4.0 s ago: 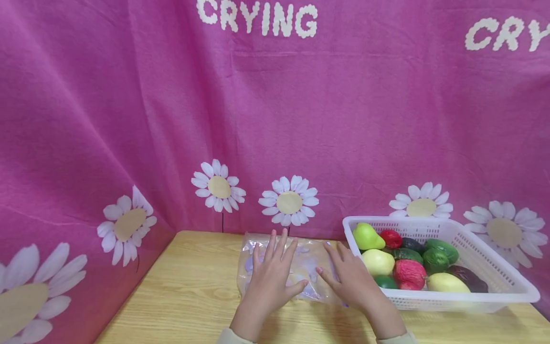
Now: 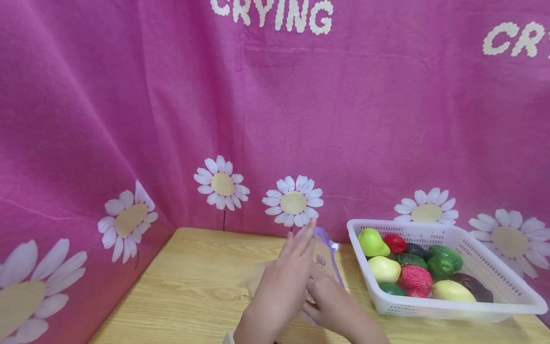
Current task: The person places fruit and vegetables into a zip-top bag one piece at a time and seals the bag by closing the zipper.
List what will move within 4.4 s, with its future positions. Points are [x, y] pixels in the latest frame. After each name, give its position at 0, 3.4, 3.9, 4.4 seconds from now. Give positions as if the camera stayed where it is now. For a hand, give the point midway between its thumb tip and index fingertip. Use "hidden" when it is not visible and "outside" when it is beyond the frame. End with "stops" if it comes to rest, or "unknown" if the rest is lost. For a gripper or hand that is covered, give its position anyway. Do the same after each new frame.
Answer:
clear zip-top bag with purple zipper: [309, 272] [287, 261] stops
left hand: [310, 255] [295, 231] stops

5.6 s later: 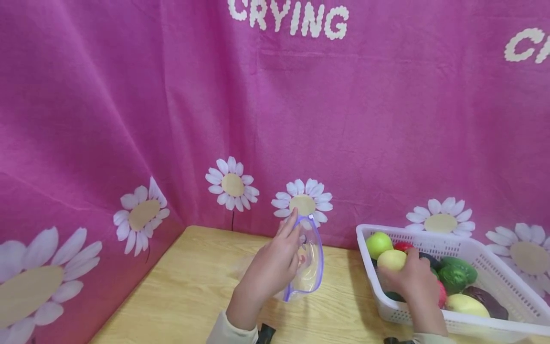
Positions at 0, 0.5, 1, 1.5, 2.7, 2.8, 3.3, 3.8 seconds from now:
clear zip-top bag with purple zipper: [296, 263] [298, 265] [300, 263] [305, 261] [303, 266] [305, 271] [311, 273] [307, 256]
pale yellow lemon: [393, 262] [342, 249] [316, 269] hidden hidden hidden hidden [289, 301]
left hand: [305, 234] [303, 234] [302, 235] [299, 232] [297, 230] [305, 236] [309, 246] [296, 229]
right hand: [391, 256] [340, 244] [313, 265] [323, 259] [327, 255] [328, 259] [343, 251] [336, 244]

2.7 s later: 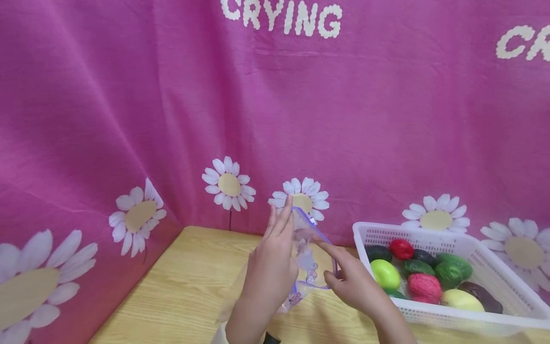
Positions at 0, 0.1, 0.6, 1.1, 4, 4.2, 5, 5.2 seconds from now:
clear zip-top bag with purple zipper: [299, 265] [302, 269] [308, 271] [303, 255] [310, 260] [310, 261] [307, 265] [306, 265]
pale yellow lemon: [462, 301] [462, 301] [462, 301] [462, 301] hidden [436, 288] [325, 249] [325, 256]
left hand: [293, 228] [301, 234] [305, 244] [292, 228] [305, 233] [304, 232] [310, 235] [309, 234]
right hand: [323, 253] [325, 257] [339, 249] [332, 242] unknown

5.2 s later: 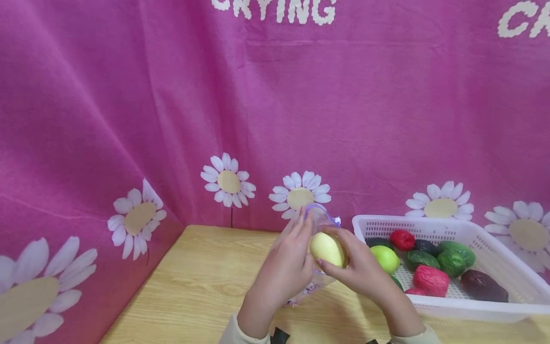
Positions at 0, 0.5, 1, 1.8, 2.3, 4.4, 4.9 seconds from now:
right hand: [321, 242] [328, 243] [327, 241] [361, 226] [389, 237] [383, 263] [385, 256]

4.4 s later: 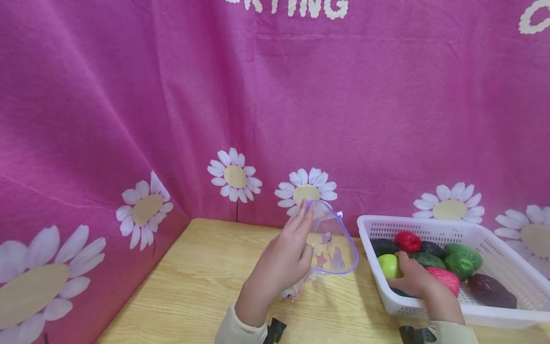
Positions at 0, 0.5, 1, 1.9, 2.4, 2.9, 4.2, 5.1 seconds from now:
light green pear: [389, 266] [392, 260] [394, 240] [336, 234] [332, 236] [336, 239] [325, 273] [327, 276]
right hand: [389, 263] [391, 256] [389, 236] [336, 232] [329, 234] [334, 236] [336, 234] [339, 241]

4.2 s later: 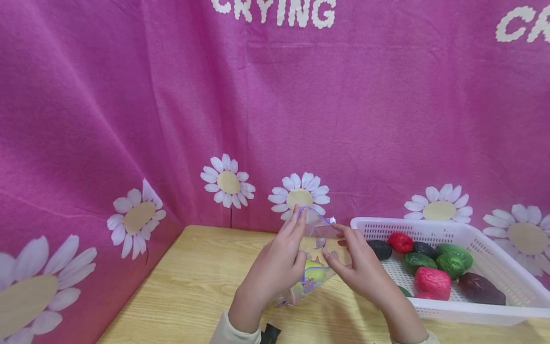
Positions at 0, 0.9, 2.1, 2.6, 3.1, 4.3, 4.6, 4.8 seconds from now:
light green pear: [312, 275] [313, 277] [295, 284] [298, 285] [299, 286] [294, 293] [296, 291] [297, 287]
wrinkled pinkish-red fruit: [432, 283] [432, 283] [432, 283] hidden hidden [421, 273] [423, 270] [419, 260]
left hand: [306, 228] [313, 231] [298, 232] [301, 234] [302, 231] [300, 232] [297, 233] [294, 235]
right hand: [328, 237] [331, 244] [406, 250] unknown

